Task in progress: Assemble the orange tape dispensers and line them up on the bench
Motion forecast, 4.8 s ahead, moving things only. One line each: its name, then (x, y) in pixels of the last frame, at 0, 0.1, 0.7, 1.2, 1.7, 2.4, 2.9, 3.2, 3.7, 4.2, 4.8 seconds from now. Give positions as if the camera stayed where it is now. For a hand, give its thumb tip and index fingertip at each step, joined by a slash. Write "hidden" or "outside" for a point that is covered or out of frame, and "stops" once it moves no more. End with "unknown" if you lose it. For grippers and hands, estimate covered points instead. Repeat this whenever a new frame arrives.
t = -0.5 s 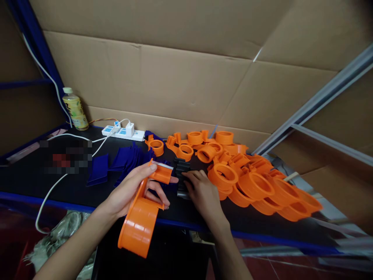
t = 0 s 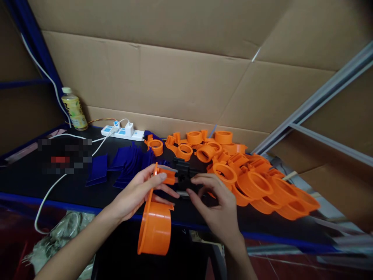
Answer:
orange tape dispenser body: (155, 215) (158, 222) (162, 223) (133, 203) (133, 204) (138, 207) (143, 212) (157, 221) (151, 226) stops
serrated metal blade: (167, 168) (171, 173) (173, 174) (137, 152) (140, 151) (148, 157) (152, 161) (167, 172) stops
black roller: (184, 180) (181, 183) (171, 179) (140, 159) (142, 158) (149, 162) (152, 166) (167, 178) stops
small blue end cap: hidden hidden hidden hidden (171, 176) (173, 175) (177, 173) (184, 176) (180, 182) (182, 182) (179, 186)
left hand: (167, 173)/(172, 171) (173, 179)/(176, 175) (175, 182)/(176, 177) (138, 154)/(156, 162) (142, 155)/(157, 162) (152, 162)/(161, 167) (157, 167)/(163, 165) (174, 179)/(173, 174) (171, 179)/(174, 177) (172, 179)/(173, 178) (173, 179)/(173, 180)
right hand: (190, 187)/(192, 181) (189, 190)/(187, 183) (182, 196)/(173, 184) (174, 184)/(169, 178) (174, 180)/(171, 177) (177, 177)/(173, 173) (183, 175)/(181, 169) (191, 177)/(190, 169) (184, 188)/(181, 170) (185, 189)/(186, 171) (180, 191)/(179, 174)

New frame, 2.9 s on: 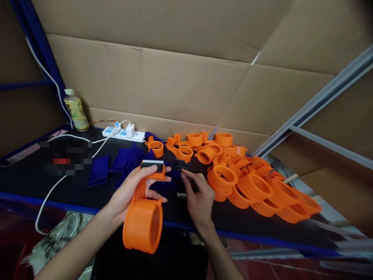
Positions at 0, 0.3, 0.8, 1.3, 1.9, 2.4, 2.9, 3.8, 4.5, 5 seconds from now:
orange tape dispenser body: (143, 212) (157, 222) (152, 227) (152, 227) (153, 229) (151, 231) (157, 229) (170, 235) (167, 215) (192, 223)
serrated metal blade: (153, 162) (168, 174) (168, 174) (168, 175) (168, 175) (168, 176) (169, 176) (179, 179) (166, 175) (158, 164)
black roller: (153, 167) (168, 179) (168, 180) (167, 180) (167, 181) (167, 182) (169, 183) (179, 186) (170, 180) hidden
small blue end cap: (178, 174) (185, 177) (181, 183) (182, 184) (179, 187) (177, 188) (179, 189) (190, 193) (177, 184) (151, 183)
left hand: (158, 168)/(164, 166) (175, 180)/(173, 176) (172, 180)/(174, 178) (172, 180)/(173, 179) (173, 180)/(174, 182) (173, 182)/(171, 183) (175, 189)/(171, 187) (172, 189)/(183, 173) (169, 195)/(168, 167) (151, 180)/(183, 174)
right hand: (184, 176)/(182, 171) (191, 179)/(191, 171) (184, 190)/(181, 171) (186, 190)/(186, 172) (180, 192)/(180, 175) (178, 196)/(179, 175) (180, 197)/(180, 176) (189, 196)/(186, 176) (171, 231)/(168, 216) (188, 204)/(174, 212)

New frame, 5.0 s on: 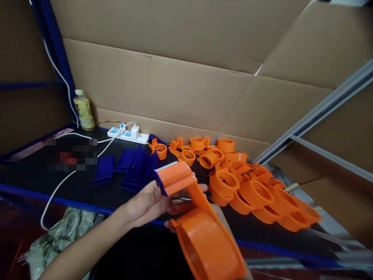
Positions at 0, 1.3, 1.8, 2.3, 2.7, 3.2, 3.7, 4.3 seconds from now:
orange tape dispenser body: (199, 223) (139, 169) (151, 174) (155, 187) (153, 184) (156, 185) stops
small blue end cap: (160, 184) (115, 144) (134, 153) (131, 161) (132, 162) (139, 162) (138, 170) (140, 168)
blue plastic cover plate: hidden (158, 154) (162, 153) (159, 161) (154, 160) stops
left hand: (162, 180)/(190, 176) (119, 141)/(138, 142) (144, 153)/(143, 149) (153, 162)/(149, 153) (152, 161)/(146, 154) (150, 169)/(147, 150) stops
right hand: (195, 205)/(180, 213) (161, 147)/(164, 149) (164, 151)/(161, 143) (164, 165)/(160, 155) (165, 167)/(159, 155) (165, 168)/(158, 157) (168, 169)/(162, 159) (164, 172)/(159, 160)

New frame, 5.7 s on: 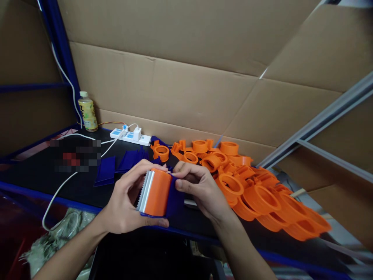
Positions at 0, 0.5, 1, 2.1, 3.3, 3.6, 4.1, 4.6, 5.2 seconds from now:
orange tape dispenser body: (157, 194) (154, 177) (147, 185) (146, 187) (184, 151) (182, 153) (181, 154) (185, 153) (185, 153)
orange tape dispenser body: (186, 154) (186, 154) (185, 153) (164, 152) (141, 176) (141, 190) (135, 184) (141, 183) (132, 201)
serrated metal blade: (144, 191) (139, 171) hidden hidden hidden hidden hidden hidden hidden
small blue end cap: (150, 215) (146, 190) (124, 153) (123, 159) (173, 146) (172, 148) hidden hidden hidden
blue plastic cover plate: hidden (174, 183) (157, 171) (155, 175) (176, 141) stops
left hand: (167, 220)/(165, 169) (163, 193)/(152, 155) (136, 151)/(138, 161) (133, 158)/(143, 147) (139, 153)/(138, 145) (146, 162)/(142, 142) (141, 157)/(143, 157) (137, 151)/(146, 152) (146, 161)/(150, 170)
right hand: (173, 184)/(178, 180) (173, 169)/(167, 165) (182, 159)/(191, 148) (167, 162)/(171, 143) (185, 146)/(189, 144) (183, 150)/(187, 147) (183, 150)/(186, 151) (184, 163)/(185, 163) (170, 162)/(167, 160)

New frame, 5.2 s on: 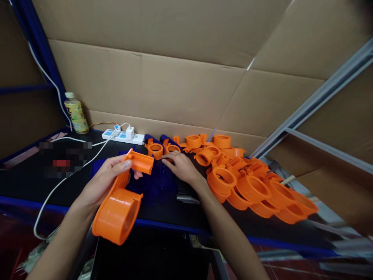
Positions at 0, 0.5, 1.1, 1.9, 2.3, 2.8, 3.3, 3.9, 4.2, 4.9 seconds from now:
orange tape dispenser body: (119, 202) (119, 200) (127, 202) (131, 200) (140, 197) (154, 193) (156, 195) (152, 194) (146, 196) (140, 207)
black roller: hidden hidden (181, 161) (182, 160) (170, 152) (157, 159) (152, 162) (152, 161) (149, 159) (149, 170)
left hand: (135, 160)/(140, 169) (136, 159)/(142, 163) (142, 164)/(149, 167) (144, 166)/(150, 169) (145, 161)/(149, 166) (157, 167)/(156, 164) (157, 166)/(155, 167) (154, 164)/(153, 165) (147, 160)/(148, 165) (148, 170)/(154, 165)
right hand: (164, 159)/(161, 158) (162, 162)/(161, 163) (185, 161)/(179, 160) (183, 161)/(181, 161) (173, 153)/(169, 150) (163, 160)/(158, 155) (160, 163)/(153, 159) (160, 164)/(154, 158) (177, 184)/(171, 181) (192, 198)/(189, 202)

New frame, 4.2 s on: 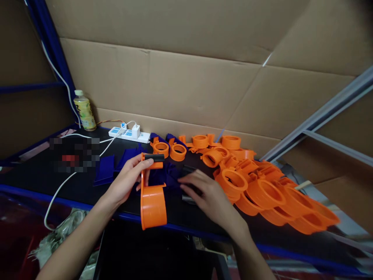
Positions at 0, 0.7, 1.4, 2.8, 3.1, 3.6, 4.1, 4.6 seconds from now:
orange tape dispenser body: (152, 195) (145, 207) (154, 213) (147, 191) (148, 194) (158, 198) (150, 202) (143, 210)
black roller: (154, 158) (155, 169) (168, 185) (143, 154) (144, 156) (154, 160) (153, 160) (152, 164)
serrated metal blade: (188, 199) (187, 199) (180, 183) (140, 149) (141, 150) (151, 155) (150, 155) (151, 158)
small blue end cap: hidden hidden hidden (166, 179) (167, 176) (167, 157) (165, 162) (162, 167)
left hand: (153, 159)/(153, 164) (154, 170)/(160, 164) (170, 189)/(175, 177) (142, 154)/(140, 161) (144, 155)/(144, 158) (154, 159)/(154, 164) (151, 159)/(153, 167) (153, 167)/(154, 169)
right hand: (183, 185)/(177, 182) (198, 200)/(195, 204) (194, 186)/(190, 187) (172, 185)/(163, 175) (171, 176)/(163, 173) (166, 160)/(162, 147) (167, 170)/(162, 152) (167, 176)/(160, 159)

